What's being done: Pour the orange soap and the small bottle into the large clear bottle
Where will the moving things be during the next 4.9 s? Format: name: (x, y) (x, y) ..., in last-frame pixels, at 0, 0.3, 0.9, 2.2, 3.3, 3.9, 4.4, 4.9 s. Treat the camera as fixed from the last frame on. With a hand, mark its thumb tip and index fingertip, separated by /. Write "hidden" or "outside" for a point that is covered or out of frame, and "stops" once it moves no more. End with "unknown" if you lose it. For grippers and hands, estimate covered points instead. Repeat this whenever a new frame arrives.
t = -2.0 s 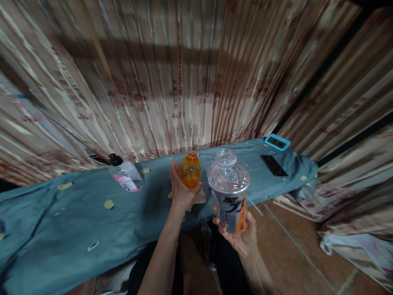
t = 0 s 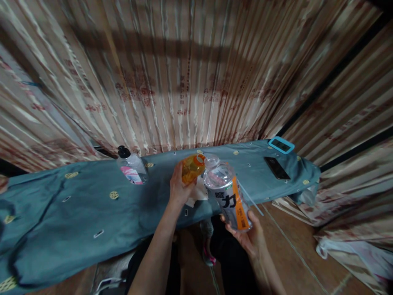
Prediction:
small orange soap bottle: (192, 168) (196, 171) (200, 173) stops
large clear bottle with silver and orange label: (227, 194) (233, 197) (238, 200) (242, 209) (247, 214) (246, 217) (247, 219) (251, 219)
left hand: (195, 177)/(186, 161) (198, 180)/(190, 163) (202, 183)/(194, 166) stops
right hand: (247, 212)/(234, 204) (252, 215)/(238, 207) (257, 219)/(244, 212) (273, 243)/(255, 227) (283, 255)/(258, 235) (291, 269)/(259, 239) (283, 273)/(258, 248) (286, 272)/(263, 247)

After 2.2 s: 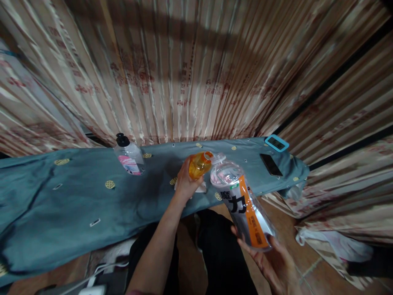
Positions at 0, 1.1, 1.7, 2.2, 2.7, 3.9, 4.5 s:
large clear bottle with silver and orange label: (240, 202) (245, 207) (244, 210) (245, 211) (248, 211) (251, 213) (252, 214)
right hand: (269, 233)/(252, 218) (278, 243)/(254, 225) (284, 255)/(255, 229) (277, 259)/(254, 237) (279, 258)/(258, 237) (288, 258)/(259, 235) (287, 257)/(262, 233)

